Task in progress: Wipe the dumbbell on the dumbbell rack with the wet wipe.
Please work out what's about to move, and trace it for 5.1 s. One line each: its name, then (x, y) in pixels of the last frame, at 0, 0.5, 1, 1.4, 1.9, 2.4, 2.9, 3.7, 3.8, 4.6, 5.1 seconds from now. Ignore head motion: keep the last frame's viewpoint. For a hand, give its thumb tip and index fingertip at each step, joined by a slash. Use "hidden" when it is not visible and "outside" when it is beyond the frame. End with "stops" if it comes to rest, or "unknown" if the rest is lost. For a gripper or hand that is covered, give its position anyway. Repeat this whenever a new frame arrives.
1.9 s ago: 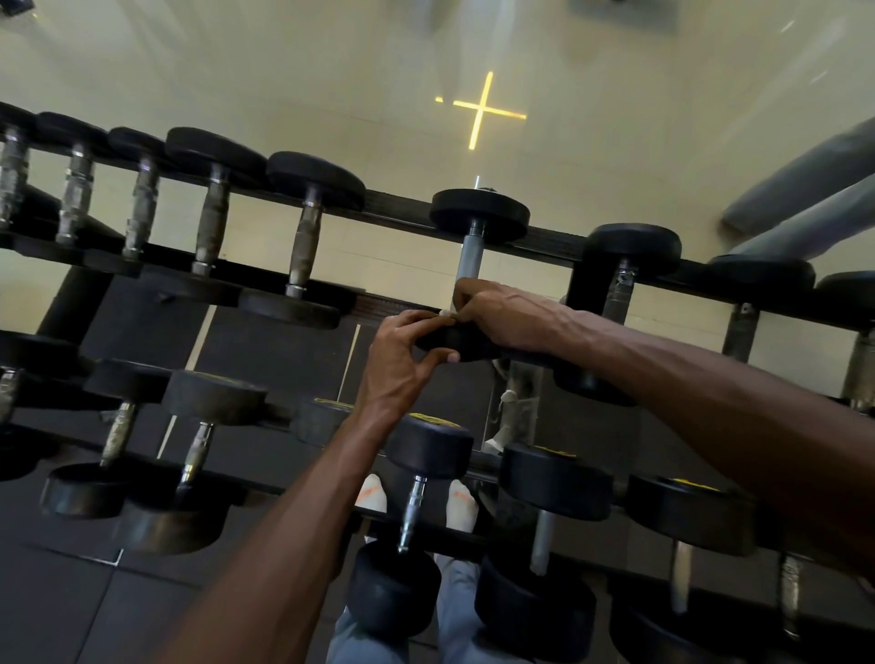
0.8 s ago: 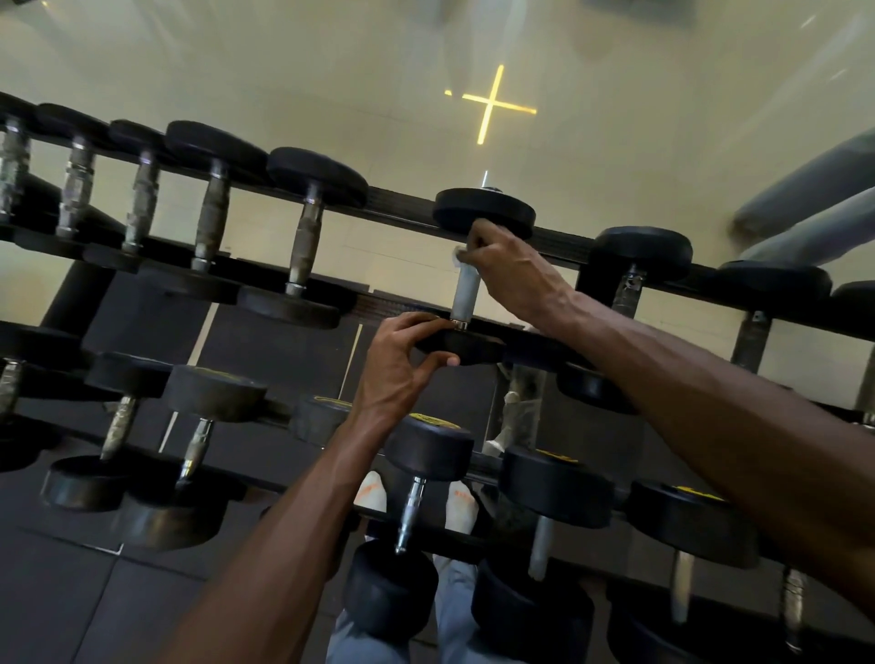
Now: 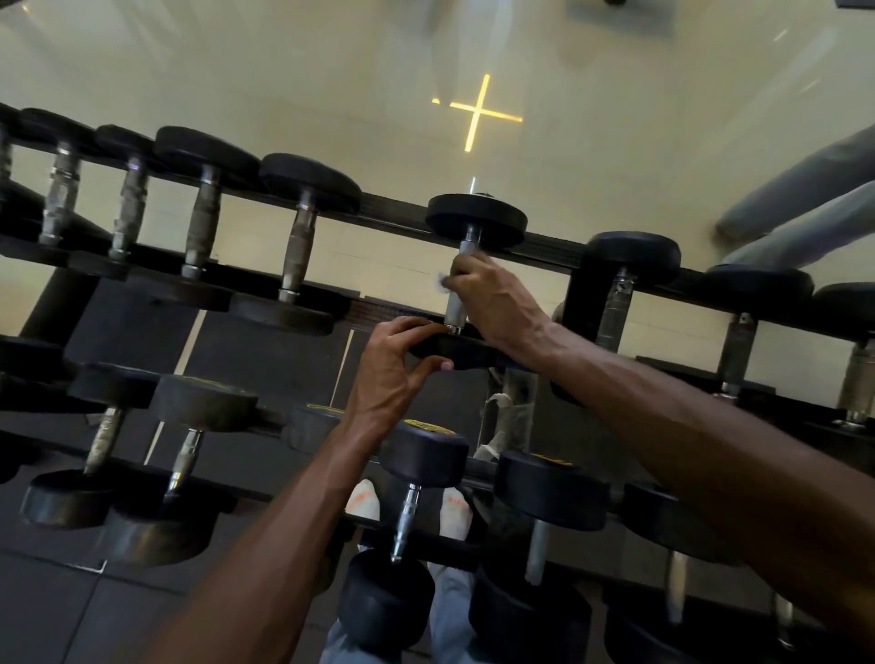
white wet wipe: (444, 281) (463, 239) (485, 246) (480, 250) (435, 319) (583, 321) (632, 328) (603, 365) (604, 361) (617, 331) (604, 361)
left hand: (449, 361)/(439, 326) (454, 362)/(441, 327) (453, 362)/(442, 327) (451, 360)/(441, 326) (448, 363)/(441, 325) (519, 381)/(511, 334) (628, 418)/(600, 381) (632, 412)/(595, 387) (628, 413)/(594, 386) (617, 409)/(598, 374) (618, 410)/(596, 378)
right hand: (456, 289)/(446, 283) (481, 246)/(471, 245) (489, 251)/(492, 244) (485, 259)/(480, 253) (449, 316)/(442, 316) (587, 324)/(594, 315) (644, 333)/(639, 326) (606, 365)/(612, 372) (601, 362)/(612, 372) (620, 335)/(622, 341) (624, 366)/(612, 365)

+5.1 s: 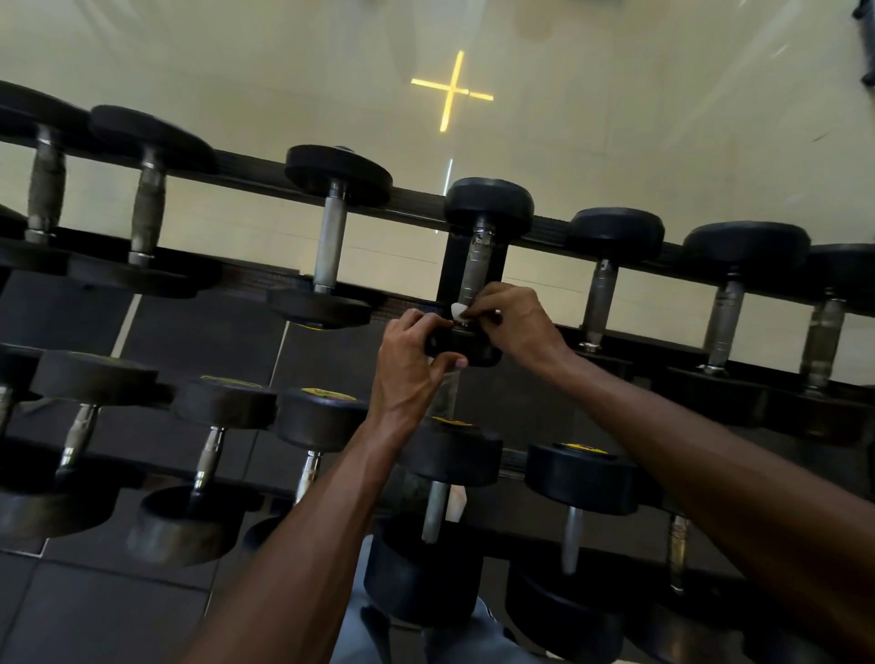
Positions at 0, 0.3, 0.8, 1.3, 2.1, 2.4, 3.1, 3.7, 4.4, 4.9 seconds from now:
white wet wipe: (459, 312) (469, 254) (460, 270) (451, 286) (500, 241) (494, 243) (457, 314) (479, 311) (507, 282) (458, 303)
left hand: (466, 359)/(446, 328) (467, 358)/(447, 327) (465, 358)/(446, 329) (465, 358)/(445, 330) (469, 359)/(449, 328) (469, 359)/(449, 328) (467, 360)/(443, 332) (466, 369)/(454, 324) (501, 344)/(507, 335) (478, 364)/(479, 324)
right hand: (478, 316)/(469, 316) (475, 268)/(469, 262) (451, 321)/(457, 324) (452, 295)/(455, 292) (501, 234)/(505, 237) (495, 236)/(499, 237) (478, 315)/(468, 312) (498, 313)/(490, 307) (510, 276)/(514, 278) (471, 305)/(465, 294)

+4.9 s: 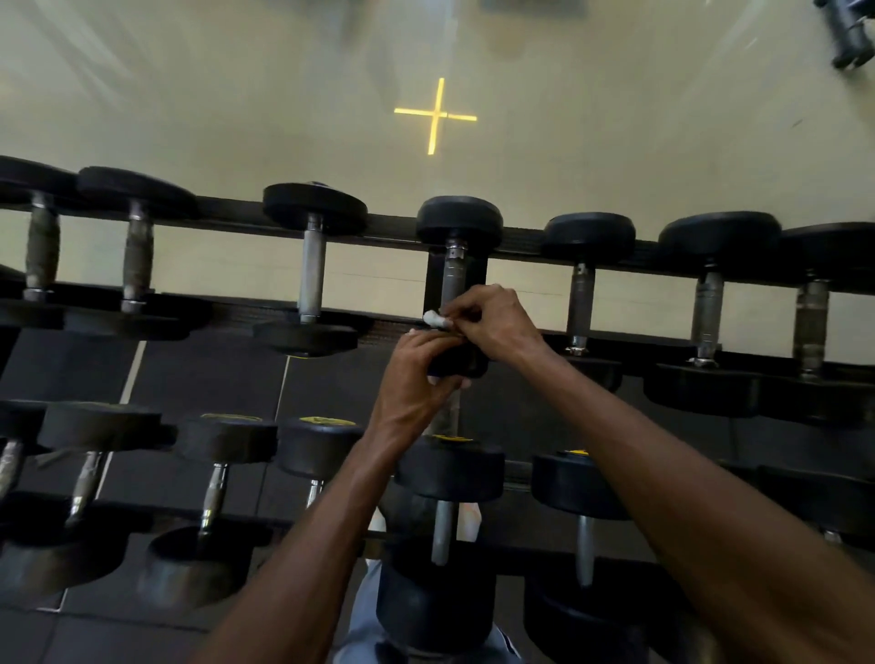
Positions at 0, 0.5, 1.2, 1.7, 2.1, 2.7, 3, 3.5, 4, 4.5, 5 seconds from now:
white wet wipe: (437, 320) (433, 332) (438, 331) (451, 331) (442, 334) (425, 327) (428, 316) (435, 334) (438, 298) (429, 260) (458, 250)
left hand: (462, 379)/(459, 339) (446, 373)/(438, 338) stops
right hand: (450, 320)/(444, 311) (446, 330)/(448, 336) (459, 328)/(449, 326) (479, 335)/(465, 334) (457, 333)/(455, 337) (431, 324)/(435, 328) (430, 318)/(432, 321) (454, 331)/(450, 337) (441, 299)/(444, 298) (436, 266)/(434, 269) (466, 250)/(467, 249)

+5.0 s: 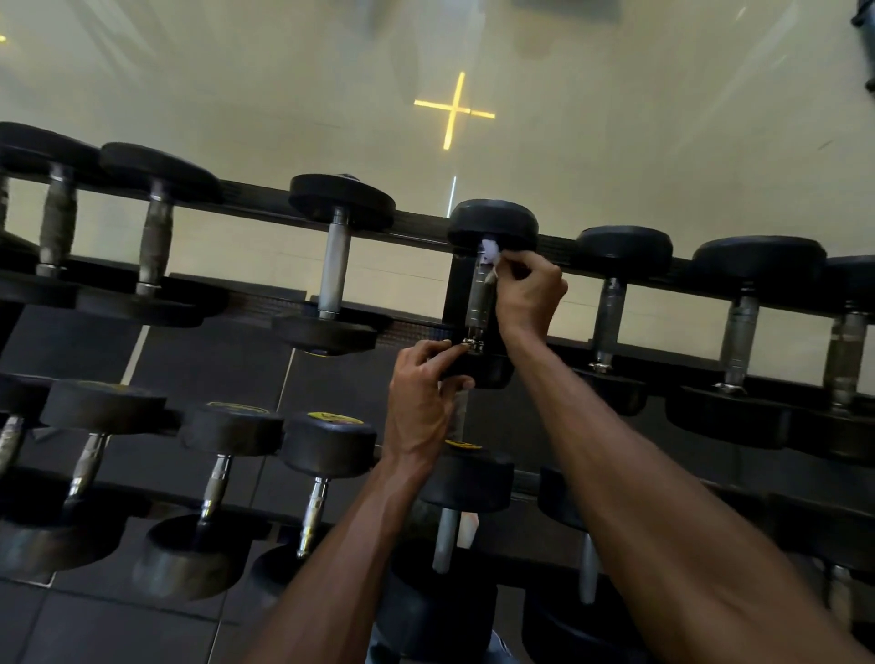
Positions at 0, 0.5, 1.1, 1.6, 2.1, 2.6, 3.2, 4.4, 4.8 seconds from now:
white wet wipe: (489, 255) (491, 255) (461, 289) (463, 336) (451, 338) (507, 322) (521, 298) (463, 273) (490, 251)
left hand: (468, 380)/(463, 344) (468, 381)/(464, 344) (465, 382)/(463, 343) (468, 381)/(465, 343) (465, 382)/(463, 343) (487, 392)/(479, 346) (509, 368)/(516, 359) (474, 385)/(471, 344) (476, 387)/(471, 345)
right hand: (498, 256)/(498, 254) (496, 256)/(494, 257) (476, 290)/(473, 291) (487, 326)/(474, 331) (471, 340)/(462, 342) (510, 325)/(510, 320) (524, 302)/(525, 299) (471, 284)/(466, 277) (497, 251)/(503, 247)

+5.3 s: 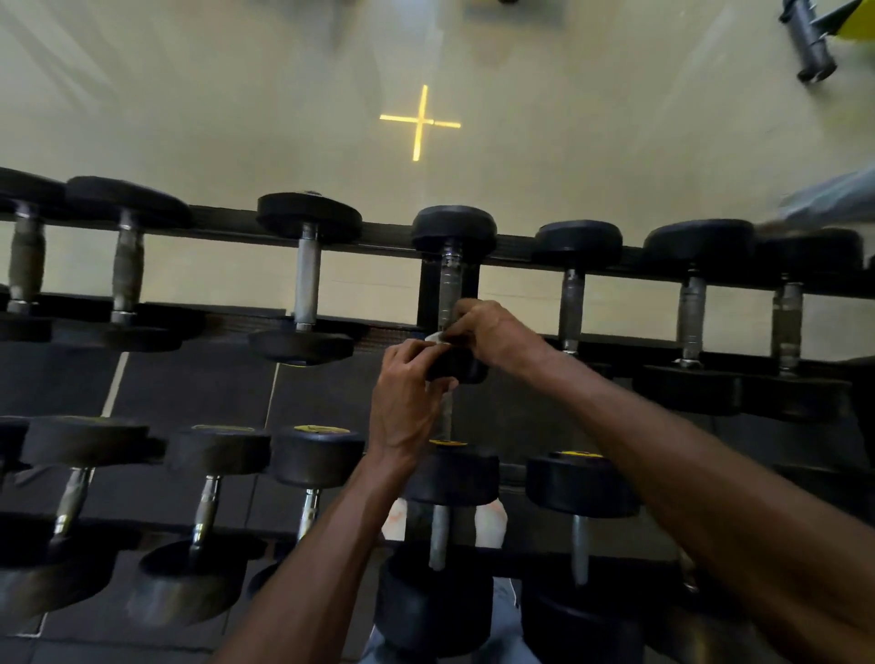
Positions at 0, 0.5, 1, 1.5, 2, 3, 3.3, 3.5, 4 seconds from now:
white wet wipe: (435, 338) (569, 315) (571, 332) (554, 346) (555, 348) (560, 344) (558, 348) (566, 349) (564, 339)
left hand: (451, 386)/(445, 345) (556, 384)/(539, 342) (593, 386)/(570, 362) stops
right hand: (454, 342)/(446, 342) (572, 315)/(572, 305) (589, 339)/(575, 332) (568, 363)/(566, 360) (576, 354)/(573, 361) (583, 355)/(570, 352) (566, 366)/(570, 360) (582, 355)/(580, 360) (578, 345)/(571, 341)

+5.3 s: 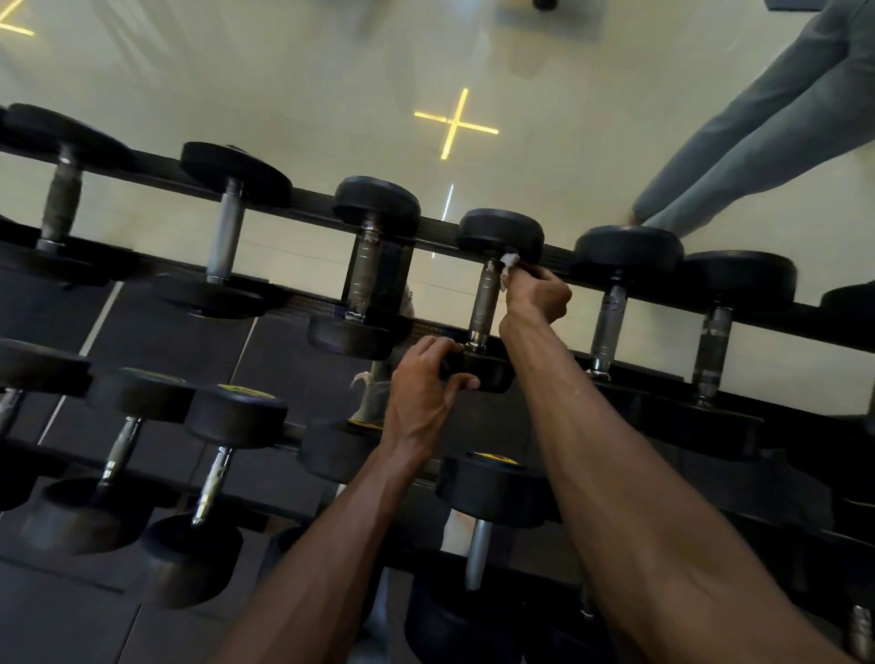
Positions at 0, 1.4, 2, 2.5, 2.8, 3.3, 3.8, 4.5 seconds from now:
white wet wipe: (509, 263) (466, 338) (507, 308) (527, 303) (506, 304) (451, 338) (475, 296) (455, 336)
left hand: (479, 379)/(460, 349) (479, 379)/(461, 350) (512, 403)/(502, 357) (502, 376)/(512, 357) (471, 393)/(492, 350) (476, 387)/(463, 344) stops
right hand: (508, 256)/(513, 261) (491, 346)/(476, 346) (516, 318)/(513, 305) (535, 311)/(533, 295) (510, 309)/(504, 297) (465, 353)/(464, 350) (482, 301)/(475, 300) (460, 338)/(463, 342)

